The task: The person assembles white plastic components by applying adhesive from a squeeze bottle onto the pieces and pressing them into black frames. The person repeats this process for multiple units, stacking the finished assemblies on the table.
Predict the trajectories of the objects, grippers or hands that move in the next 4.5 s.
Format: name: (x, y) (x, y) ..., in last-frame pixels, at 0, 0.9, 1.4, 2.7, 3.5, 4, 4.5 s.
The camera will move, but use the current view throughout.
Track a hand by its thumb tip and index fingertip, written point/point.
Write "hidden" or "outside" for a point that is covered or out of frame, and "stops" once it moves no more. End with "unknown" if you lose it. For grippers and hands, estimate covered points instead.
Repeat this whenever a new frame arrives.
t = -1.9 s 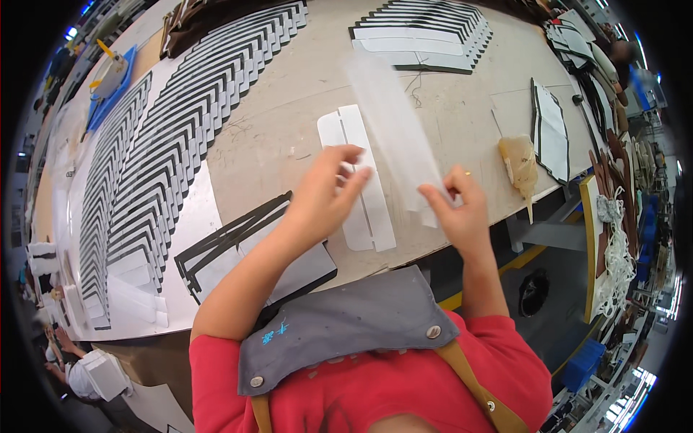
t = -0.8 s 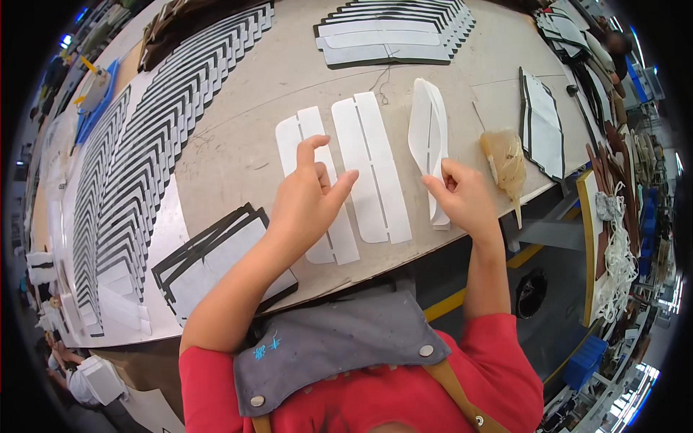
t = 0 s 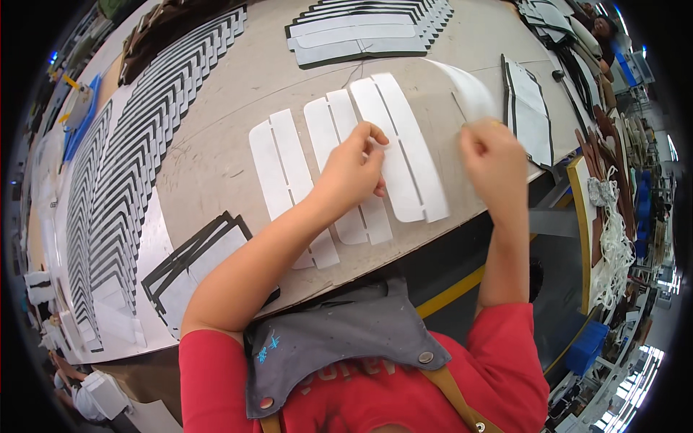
white slotted strip: (472, 95) (448, 132) stops
amber glue squeeze bottle: (479, 149) (479, 149) (483, 139) (372, 163) (524, 246) (486, 243) (435, 246)
crumpled gray stained rag: (601, 192) (601, 192) (601, 192) (601, 192) (576, 151) (495, 134) (465, 114)
left hand: (380, 151)/(379, 142) (351, 218)/(354, 207) (305, 201)/(307, 179) (312, 147)/(367, 144) (487, 268)/(467, 202) (451, 242)/(431, 191) (409, 255)/(401, 191)
right hand: (470, 137)/(479, 147) (455, 149)/(474, 158) (500, 119)/(494, 113) (519, 134)/(533, 103) (573, 163)/(576, 168) (499, 152)/(505, 161) (467, 142)/(459, 129)

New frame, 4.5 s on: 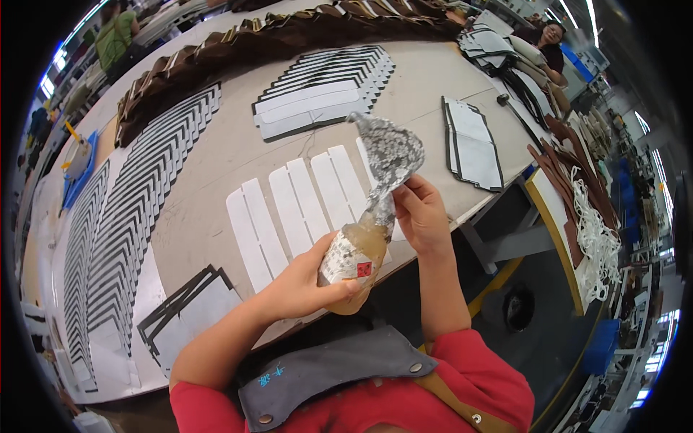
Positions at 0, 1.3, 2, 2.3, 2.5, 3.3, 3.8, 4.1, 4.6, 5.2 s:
amber glue squeeze bottle: (354, 265) (336, 261) (303, 241) (326, 235) (330, 203) (279, 130) (281, 126) (284, 143) (301, 198) (294, 129)
crumpled gray stained rag: (389, 160) (439, 157) (500, 139) (505, 151) stops
left hand: (356, 286)/(348, 236) (337, 291)/(330, 230) (299, 255)/(303, 223) (305, 218)/(338, 224) (289, 247)/(295, 227) (244, 238)/(240, 224) stops
right hand: (395, 184)/(387, 174) (452, 156)/(453, 146) (504, 138)/(503, 130) (341, 249)/(313, 214) (313, 220)/(314, 178) (276, 125)/(285, 124) (275, 121)/(289, 118) (277, 136)/(289, 136) (296, 195)/(307, 185) (295, 124)/(298, 123)

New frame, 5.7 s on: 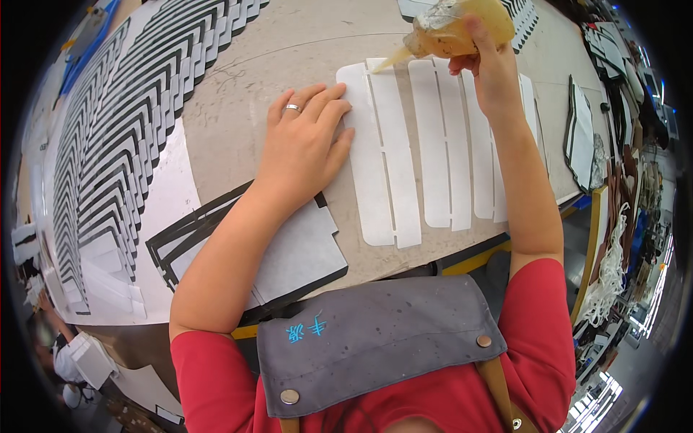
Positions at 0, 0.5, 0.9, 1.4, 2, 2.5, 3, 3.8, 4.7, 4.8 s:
amber glue squeeze bottle: (460, 27) (470, 154) (490, 237) (490, 45) (479, 35) (492, 102) (509, 164) (505, 40) (513, 162) (520, 156)
left hand: (344, 131)/(344, 112) (342, 130)/(341, 110) (341, 127)/(341, 107) (340, 131)/(341, 108) (342, 131)/(343, 109) (339, 130)/(343, 106) (337, 129)/(339, 105) (410, 150)/(414, 133) stops
right hand: (474, 19)/(458, 21) (475, 171)/(469, 120) (483, 245)/(484, 173) (500, 52)/(497, 24) (488, 31)/(477, 20) (505, 100)/(490, 87) (544, 168)/(509, 136) (513, 37)/(498, 34) (524, 166)/(512, 137) (537, 159)/(519, 131)

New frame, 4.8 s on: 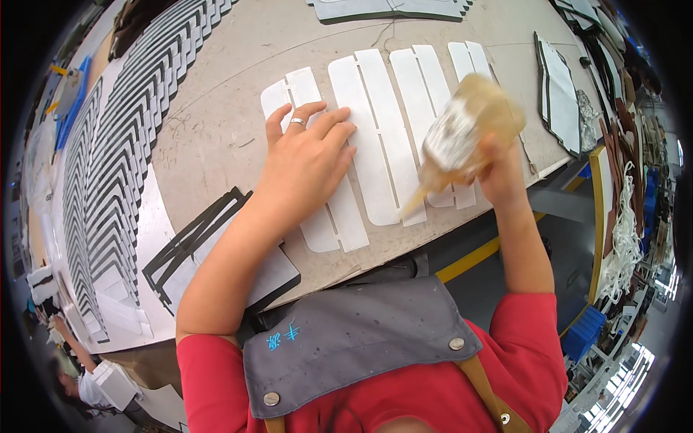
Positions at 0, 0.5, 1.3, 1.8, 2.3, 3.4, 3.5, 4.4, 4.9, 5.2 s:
amber glue squeeze bottle: (469, 130) (436, 8) (489, 174) (522, 93) (446, 15) (492, 149) (499, 139) (495, 46) (516, 124) (541, 106)
left hand: (344, 150)/(346, 131) (345, 150)/(349, 130) (342, 146)/(345, 129) (345, 148)/(347, 130) (344, 150)/(349, 131) (342, 139)/(342, 131) (342, 137)/(342, 130) (406, 166)/(410, 144) stops
right hand: (485, 127)/(467, 102) (440, 3)/(433, 5) (476, 210)/(490, 133) (530, 131)/(534, 79) (437, 19)/(451, 4) (510, 146)/(497, 119) (515, 144)/(499, 117) (500, 44)/(492, 39) (525, 128)/(516, 107) (559, 119)/(537, 90)

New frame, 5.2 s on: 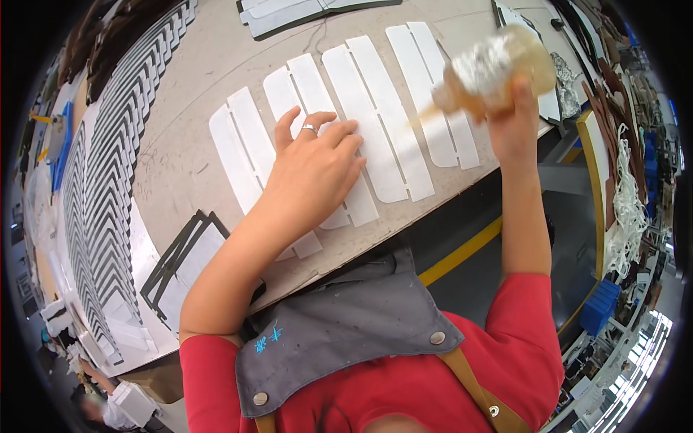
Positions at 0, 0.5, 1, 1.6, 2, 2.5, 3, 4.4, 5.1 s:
amber glue squeeze bottle: (496, 74) outside (459, 61) (514, 166) (459, 10) (443, 3) (475, 56) (482, 14) (520, 109)
left hand: (353, 162)/(354, 142) (356, 164)/(357, 144) (353, 161)/(355, 143) (351, 158)/(352, 144) (354, 160)/(358, 148) (354, 162)/(359, 150) (352, 159)/(357, 149) (409, 133)/(410, 110) (409, 131)/(409, 108)
right hand: (517, 84)/(490, 57) outside (463, 62)/(458, 46) (488, 213)/(528, 121) (448, 8)/outside outside (484, 51)/(478, 45) (485, 12)/(481, 9) (528, 106)/(523, 87)

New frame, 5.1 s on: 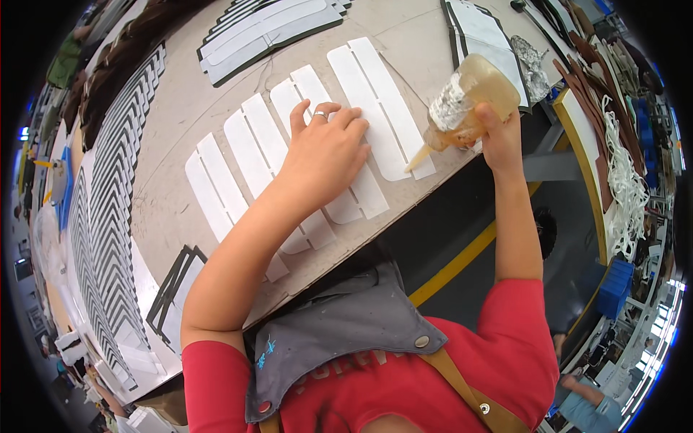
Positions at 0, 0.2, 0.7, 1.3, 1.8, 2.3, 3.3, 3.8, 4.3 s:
amber glue squeeze bottle: (471, 103) (481, 70) outside (456, 60) (500, 152) (453, 23) (461, 39) (504, 113) (489, 91)
left hand: (361, 149)/(358, 127) (366, 151)/(360, 124) (370, 152)/(361, 125) (367, 150)/(360, 123) (363, 147)/(358, 123) (367, 149)/(364, 127) (366, 147)/(364, 129) (366, 144)/(366, 123) (273, 155)/(262, 138)
right hand: (476, 98)/(473, 79) (490, 72)/(480, 57) outside (454, 61)/(457, 43) (481, 193)/(515, 112) (444, 29)/(447, 15) (460, 37)/(467, 32) (499, 113)/(509, 93) (484, 75)/(494, 67)

